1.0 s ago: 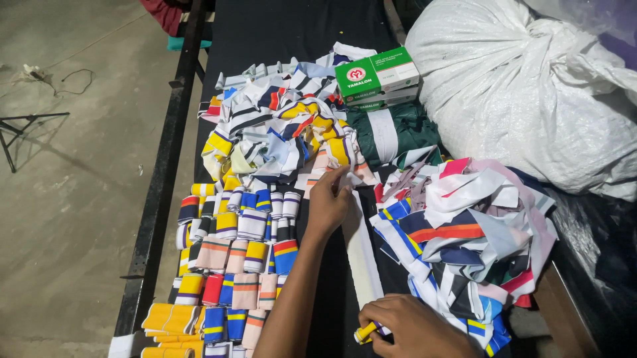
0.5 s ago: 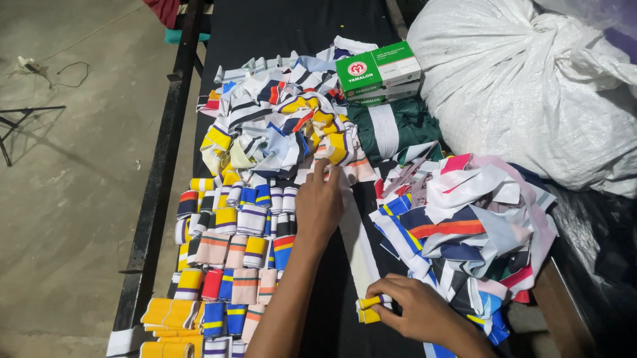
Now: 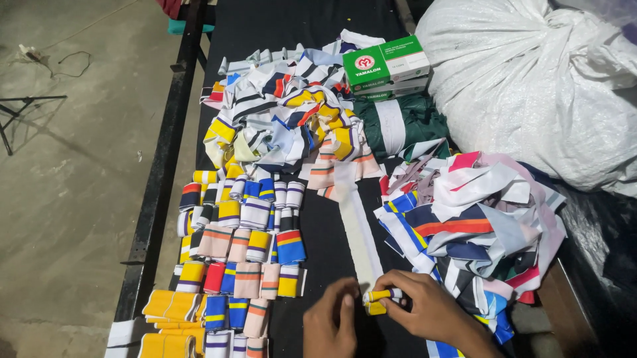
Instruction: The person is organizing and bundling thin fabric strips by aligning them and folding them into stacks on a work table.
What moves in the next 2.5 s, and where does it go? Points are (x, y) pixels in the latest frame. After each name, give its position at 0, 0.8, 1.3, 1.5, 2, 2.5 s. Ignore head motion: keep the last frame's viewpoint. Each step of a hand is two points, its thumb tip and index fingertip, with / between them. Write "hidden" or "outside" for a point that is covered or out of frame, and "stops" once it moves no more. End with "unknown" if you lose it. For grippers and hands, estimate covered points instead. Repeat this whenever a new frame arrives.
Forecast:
left hand: (348, 296)/(355, 281) (349, 308)/(351, 299) (359, 302)/(359, 290) (347, 297)/(349, 288) (365, 280)/(373, 270) (352, 280)/(359, 275)
right hand: (384, 302)/(375, 294) (382, 288)/(373, 271) (387, 288)/(377, 277) (392, 289)/(385, 280) (382, 307)/(381, 301) (375, 318)/(367, 297)

